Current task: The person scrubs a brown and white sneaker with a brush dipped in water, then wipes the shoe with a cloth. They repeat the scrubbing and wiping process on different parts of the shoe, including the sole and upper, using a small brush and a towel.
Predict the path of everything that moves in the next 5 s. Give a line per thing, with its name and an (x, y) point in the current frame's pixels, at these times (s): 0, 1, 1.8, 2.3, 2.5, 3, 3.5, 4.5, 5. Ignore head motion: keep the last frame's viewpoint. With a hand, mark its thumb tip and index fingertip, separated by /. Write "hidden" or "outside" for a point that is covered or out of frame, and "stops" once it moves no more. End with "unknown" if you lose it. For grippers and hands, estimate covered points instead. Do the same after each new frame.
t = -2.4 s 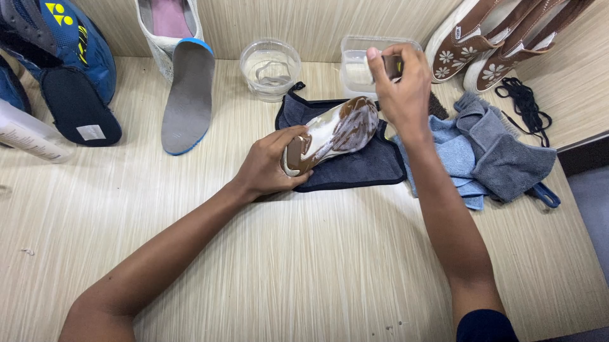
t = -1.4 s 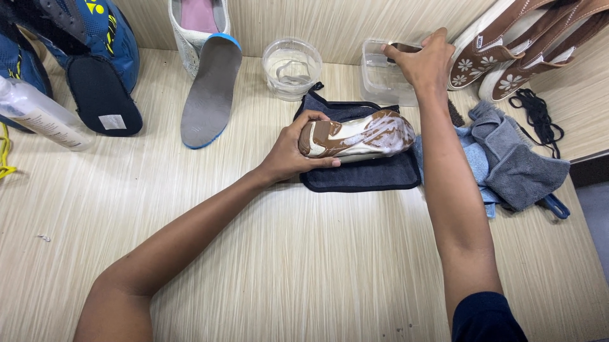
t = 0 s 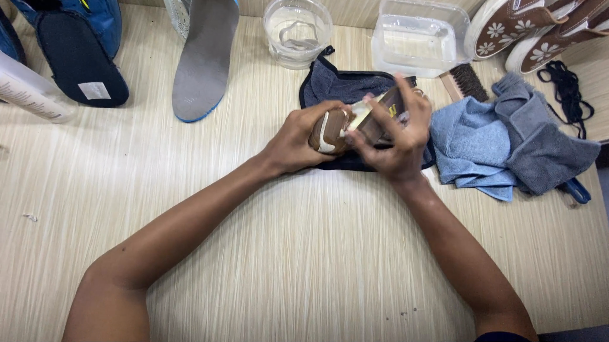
brown and white sneaker: (354, 123) (375, 126) (377, 122) (372, 127) (383, 122) (382, 123) (379, 128) (372, 127) (375, 125)
wooden brush with pale bristles: (379, 114) (385, 116) (422, 107) (385, 123) (434, 95) (438, 94) (423, 112) (416, 102) (439, 94)
left hand: (341, 157)/(349, 109) (348, 157)/(367, 109) (344, 158)/(359, 112) (341, 164)/(365, 119) (354, 158)/(366, 119) (344, 161)/(366, 117) (338, 165)/(369, 125) (343, 163)/(361, 116) (340, 162)/(358, 114)
right hand: (344, 130)/(366, 95) (352, 122)/(387, 102) (393, 115)/(415, 93) (353, 147)/(374, 117) (404, 103)/(423, 85) (415, 96)/(432, 82) (394, 121)/(416, 100) (378, 117)/(416, 89) (408, 105)/(436, 78)

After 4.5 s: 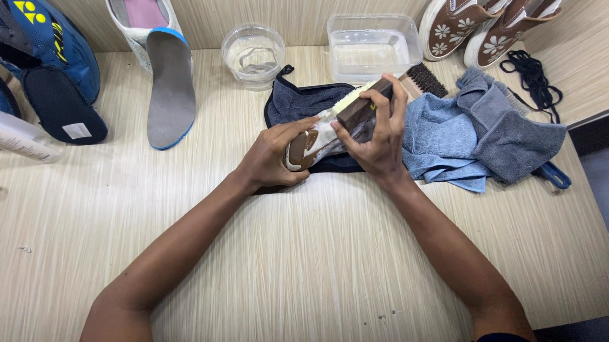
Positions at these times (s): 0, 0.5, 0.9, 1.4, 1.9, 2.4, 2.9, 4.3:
brown and white sneaker: (331, 133) (335, 131) (336, 126) (328, 122) (324, 118) (332, 131) (338, 132) (334, 125)
wooden brush with pale bristles: (364, 105) (385, 95) (388, 100) (336, 145) (373, 109) (357, 130) (342, 140) (332, 136)
left hand: (310, 171)/(318, 124) (308, 170)/(316, 123) (309, 164)/(312, 119) (308, 157)/(307, 116) (305, 143)/(301, 117) (318, 170)/(312, 124) (316, 182)/(320, 129) (310, 175)/(317, 126)
right hand: (330, 123)/(361, 93) (359, 109)/(381, 80) (361, 113)/(384, 85) (310, 169)/(320, 142) (343, 124)/(357, 110) (341, 143)/(345, 116) (320, 163)/(323, 134) (307, 158)/(321, 136)

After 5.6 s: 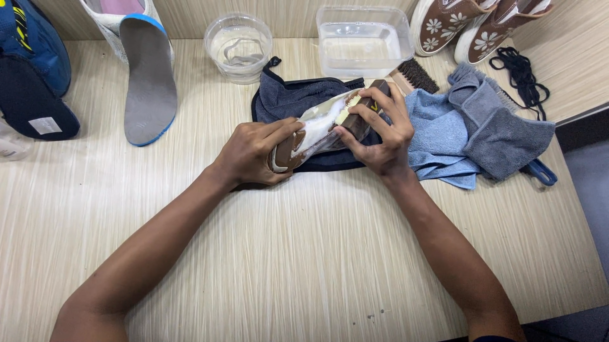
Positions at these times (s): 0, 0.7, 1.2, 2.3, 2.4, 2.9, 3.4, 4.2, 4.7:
brown and white sneaker: (324, 127) (323, 126) (320, 121) (315, 113) (314, 113) (318, 121) (318, 122) (325, 125) (321, 127)
wooden brush with pale bristles: (363, 109) (359, 113) (360, 112) (333, 134) (339, 127) (345, 123) (323, 132) (316, 143) (341, 118)
left hand: (291, 172)/(306, 125) (294, 170)/(303, 122) (296, 163)/(300, 115) (293, 148)/(290, 112) (294, 146)/(289, 110) (301, 165)/(300, 118) (306, 172)/(306, 122) (310, 177)/(308, 124) (304, 173)/(308, 123)
right hand: (334, 126)/(349, 111) (336, 122)/(351, 110) (332, 124)/(349, 112) (304, 155)/(317, 143) (309, 144)/(322, 132) (316, 145)/(327, 121) (299, 164)/(325, 105) (294, 174)/(309, 124) (309, 142)/(336, 94)

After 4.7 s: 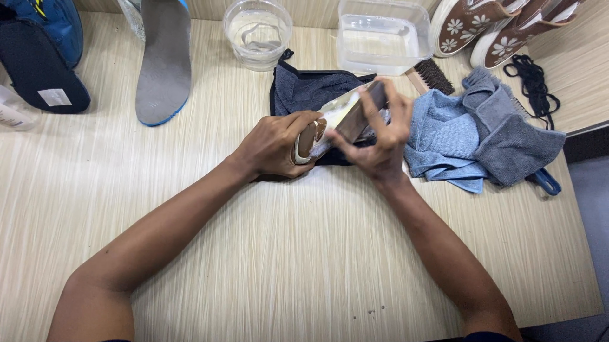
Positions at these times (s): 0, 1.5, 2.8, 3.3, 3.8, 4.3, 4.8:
brown and white sneaker: (336, 120) (341, 118) (340, 118) (348, 121) (353, 121) (344, 117) (342, 112)
wooden brush with pale bristles: (359, 112) (374, 15) (392, 89) (414, 96) (426, 98) (387, 107) (354, 127)
left hand: (314, 165)/(323, 115) (307, 156)/(316, 111) (302, 153)/(322, 108) (308, 150)/(332, 123) (317, 143)/(339, 138) (313, 152)/(337, 130) (309, 152)/(332, 116)
right hand: (324, 134)/(357, 88) (350, 12)/outside (366, 96)/(392, 67) (405, 89)/(412, 80) (428, 97)/(426, 86) (357, 126)/(384, 91) (320, 149)/(334, 116)

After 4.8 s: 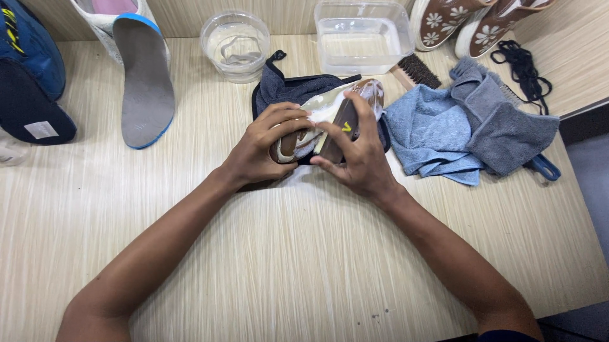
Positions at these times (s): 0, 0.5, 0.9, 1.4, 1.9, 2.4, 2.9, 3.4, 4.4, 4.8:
brown and white sneaker: (325, 118) (313, 114) (320, 119) (322, 125) (330, 125) (321, 125) (319, 124) (319, 118) (308, 108) (311, 114)
wooden brush with pale bristles: (338, 132) (375, 96) (365, 97) (332, 119) (322, 136) (360, 98) (335, 123) (368, 103) (384, 96) (389, 95)
left hand: (296, 160)/(314, 124) (280, 148)/(291, 105) (291, 158)/(301, 119) (300, 169)/(309, 124) (313, 165)/(307, 123) (297, 161)/(304, 115) (296, 165)/(303, 118) (297, 163)/(304, 117) (275, 118)/(275, 93) (289, 135)/(285, 103)
right hand: (306, 158)/(318, 123) (358, 105)/(365, 78) (336, 107)/(358, 74) (299, 145)/(320, 107) (295, 169)/(328, 106) (333, 118)/(374, 101) (312, 152)/(348, 128) (339, 121)/(378, 106) (368, 99)/(382, 83) (388, 90)/(388, 81)

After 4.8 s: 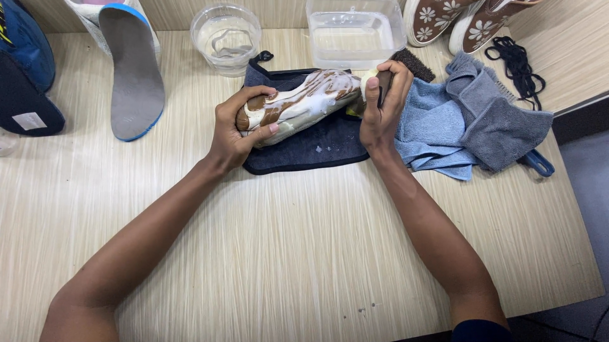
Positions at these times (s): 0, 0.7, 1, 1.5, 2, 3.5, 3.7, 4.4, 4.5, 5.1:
brown and white sneaker: (300, 106) (305, 113) (302, 110) (303, 111) (299, 120) (286, 106) (294, 109) stops
wooden brush with pale bristles: (378, 88) (358, 91) (350, 91) (311, 120) (324, 121) (370, 101) stops
gray microfiber cloth: (497, 116) (497, 116) (497, 116) (497, 116) (497, 116) (499, 123) (499, 99) (391, 172) (365, 188) (362, 185)
left hand: (278, 128)/(274, 96) (296, 146)/(290, 100) (289, 139)/(284, 97) (294, 144)/(286, 102) (289, 161)/(287, 109) (256, 114)/(255, 86) (267, 119)/(264, 91) (263, 114)/(261, 90) (260, 113)/(260, 89) (266, 109)/(262, 87)
right hand: (376, 83)/(378, 74) (334, 97)/(357, 81) (321, 112)/(347, 73) (282, 141)/(317, 82) (296, 149)/(318, 88) (452, 110)/(476, 72) (468, 74)/(483, 72) (402, 179)/(399, 150) (377, 193)/(350, 167) (437, 105)/(452, 93)

